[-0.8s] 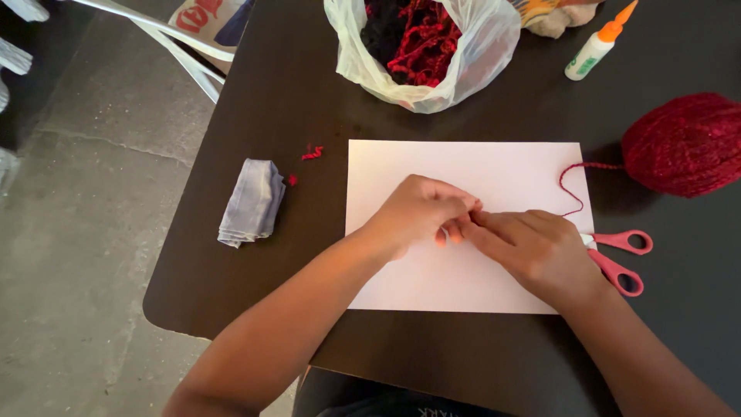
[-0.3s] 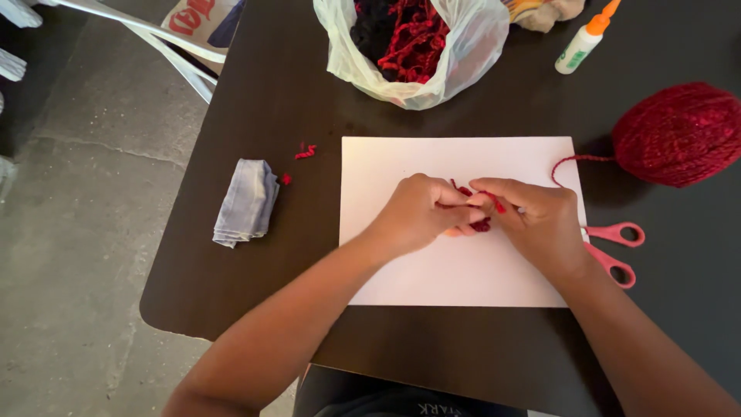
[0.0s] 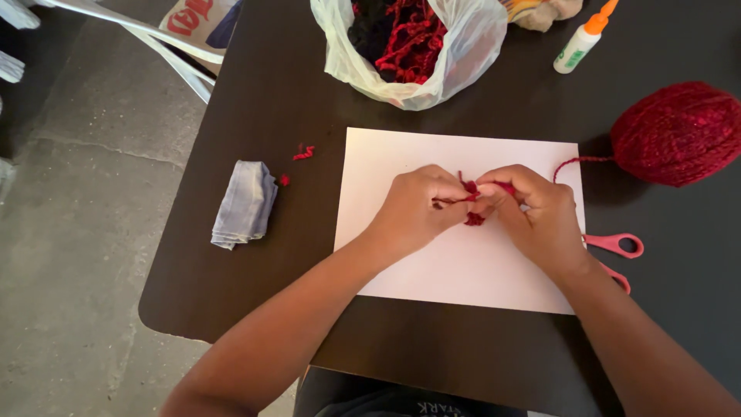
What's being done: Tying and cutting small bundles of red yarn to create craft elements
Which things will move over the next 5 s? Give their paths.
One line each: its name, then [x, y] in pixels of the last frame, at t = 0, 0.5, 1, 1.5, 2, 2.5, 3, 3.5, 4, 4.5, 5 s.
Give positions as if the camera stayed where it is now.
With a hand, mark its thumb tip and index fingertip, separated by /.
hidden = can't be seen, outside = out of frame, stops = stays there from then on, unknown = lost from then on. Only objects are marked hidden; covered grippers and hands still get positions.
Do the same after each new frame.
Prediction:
small red yarn bundle: [472, 204] [476, 205] [478, 204] [475, 200] [478, 197] [481, 204] [480, 202] [488, 193] [479, 198] [478, 182] [476, 181]
left hand: [470, 207]/[473, 200] [469, 197]/[479, 192] [473, 197]/[467, 197] [470, 203]/[474, 195] [462, 202]/[470, 196] [464, 200]/[470, 195] [462, 194]/[471, 194] [461, 188]/[467, 192] [458, 179]/[451, 191] [465, 194]/[468, 194] [464, 191]/[468, 192]
right hand: [479, 186]/[472, 185] [484, 183]/[484, 184] [484, 210]/[496, 193] [478, 214]/[479, 201] [475, 208]/[479, 188] [533, 189]/[520, 165] [495, 194]/[484, 189] [504, 189]/[502, 197] [489, 205]/[483, 202] [487, 193]/[488, 185] [489, 198]/[492, 198]

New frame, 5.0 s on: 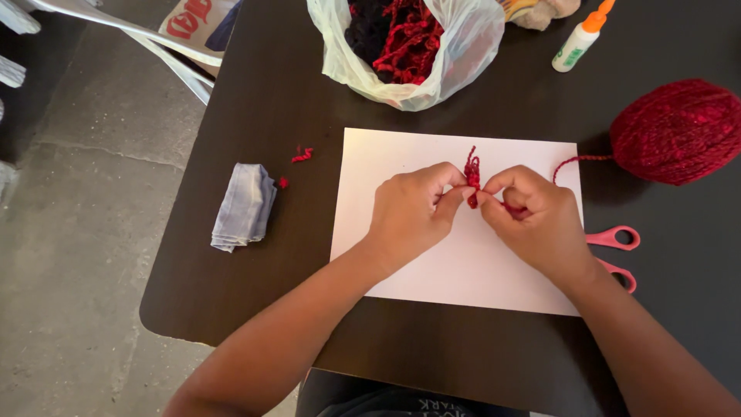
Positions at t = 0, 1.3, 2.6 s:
small red yarn bundle: [472, 181] [471, 183] [486, 188]
left hand: [461, 190]/[464, 192] [463, 199]/[453, 210] [477, 208]/[476, 212]
right hand: [486, 197]/[488, 197] [488, 200]/[489, 200] [498, 211]/[484, 195]

